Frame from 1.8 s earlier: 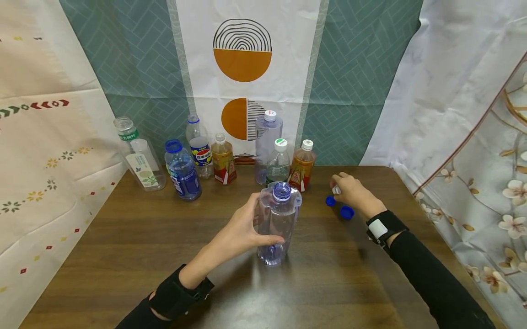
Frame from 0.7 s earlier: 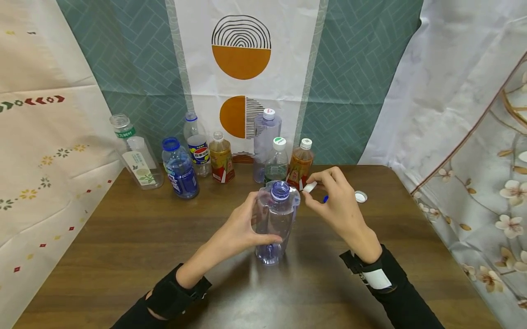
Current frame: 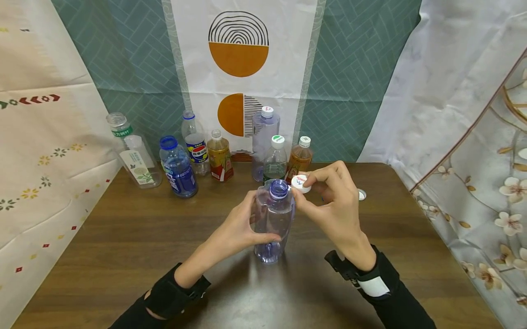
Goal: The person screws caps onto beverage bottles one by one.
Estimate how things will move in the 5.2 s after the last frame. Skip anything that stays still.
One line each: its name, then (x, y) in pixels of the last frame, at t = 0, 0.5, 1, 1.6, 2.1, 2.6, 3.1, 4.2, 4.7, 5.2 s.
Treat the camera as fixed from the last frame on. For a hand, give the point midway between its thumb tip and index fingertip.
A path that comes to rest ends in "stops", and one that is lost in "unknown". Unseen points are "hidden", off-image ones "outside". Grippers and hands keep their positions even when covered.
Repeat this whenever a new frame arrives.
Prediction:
white cap with red logo: (301, 183) (282, 183) (279, 185) (278, 186) (279, 188) stops
right hand: (299, 190) (281, 190) (278, 192) (278, 190) (280, 190) (276, 193) (272, 191) (273, 192) stops

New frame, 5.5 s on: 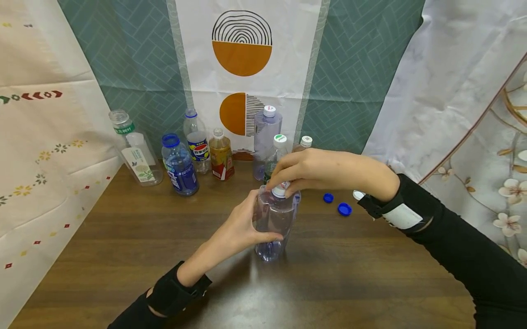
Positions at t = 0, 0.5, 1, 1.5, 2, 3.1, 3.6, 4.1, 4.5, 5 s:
large lavender clear bottle: (273, 220) (273, 221) (274, 220) (273, 221) (274, 221) (276, 221) (255, 200) (246, 164) (249, 162) (250, 162)
white cap with red logo: (281, 189) (281, 190) (281, 190) (281, 189) (282, 189) (283, 187) (257, 167) (244, 131) (250, 126) (251, 126)
left hand: (274, 214) (275, 215) (274, 214) (274, 215) (274, 215) (275, 214) (252, 193) (242, 158) (248, 154) (241, 159)
right hand: (276, 195) (273, 193) (278, 194) (276, 192) (277, 193) (292, 223) (288, 227) stops

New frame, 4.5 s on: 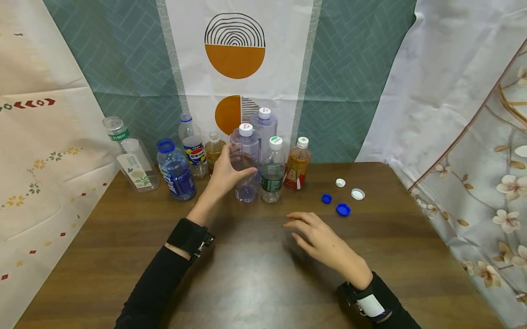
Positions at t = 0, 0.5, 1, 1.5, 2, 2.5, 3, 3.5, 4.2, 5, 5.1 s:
clear wide-mouth bottle with green neck band: (132, 157) (132, 157) (132, 157) (132, 157) (132, 157) (132, 156) (131, 157) (127, 157) (124, 176) (191, 189) (202, 190)
left hand: (244, 156) (237, 162) (189, 189) (127, 186) (120, 166) (126, 158) (128, 157) (125, 158) (125, 180) (188, 193) (198, 194)

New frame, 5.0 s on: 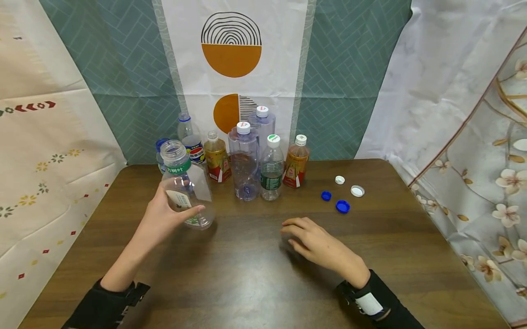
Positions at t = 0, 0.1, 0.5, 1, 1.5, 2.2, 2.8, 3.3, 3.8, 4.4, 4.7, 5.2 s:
clear wide-mouth bottle with green neck band: (188, 187) (198, 188) (232, 193) (264, 203) (267, 213) stops
wide plain white cap: (357, 191) (357, 191) (357, 191) (357, 191) (357, 191) (355, 189) (354, 189) (353, 188) (350, 187) (352, 181) (346, 183) (336, 181)
left hand: (187, 192) (196, 193) (231, 198) (263, 208) (266, 216) (264, 218) (264, 212) stops
right hand: (283, 236) (283, 235) (285, 233) (292, 226) (296, 221) (351, 187) (354, 192) (353, 189) (348, 189) (348, 182) (344, 182) (333, 180)

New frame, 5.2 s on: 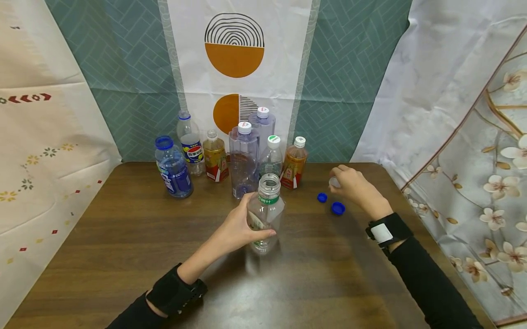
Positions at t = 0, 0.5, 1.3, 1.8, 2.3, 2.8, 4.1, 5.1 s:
wide plain white cap: (334, 183) (324, 187) (305, 191) (293, 186) (274, 175) (271, 179) stops
right hand: (330, 182) (319, 184) (296, 190) (287, 187) (271, 179) (268, 184) (267, 187) (260, 179)

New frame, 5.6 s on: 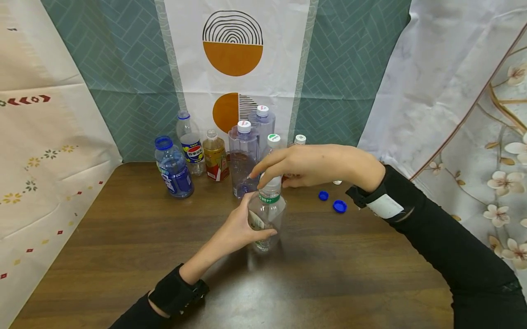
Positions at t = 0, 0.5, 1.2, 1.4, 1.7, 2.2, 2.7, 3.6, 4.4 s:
clear wide-mouth bottle with green neck band: (267, 213) (267, 214) (267, 214) (266, 214) (266, 213) (266, 213) (266, 213) (249, 201) (231, 190)
wide plain white cap: (271, 182) (270, 182) (271, 183) (270, 183) (269, 182) (269, 184) (270, 184) (251, 168) (228, 157)
left hand: (265, 211) (265, 211) (266, 211) (265, 211) (264, 210) (265, 212) (265, 212) (246, 198) (229, 187)
right hand: (269, 188) (266, 189) (267, 189) (266, 187) (262, 186) (262, 188) (263, 187) (290, 204) (308, 210)

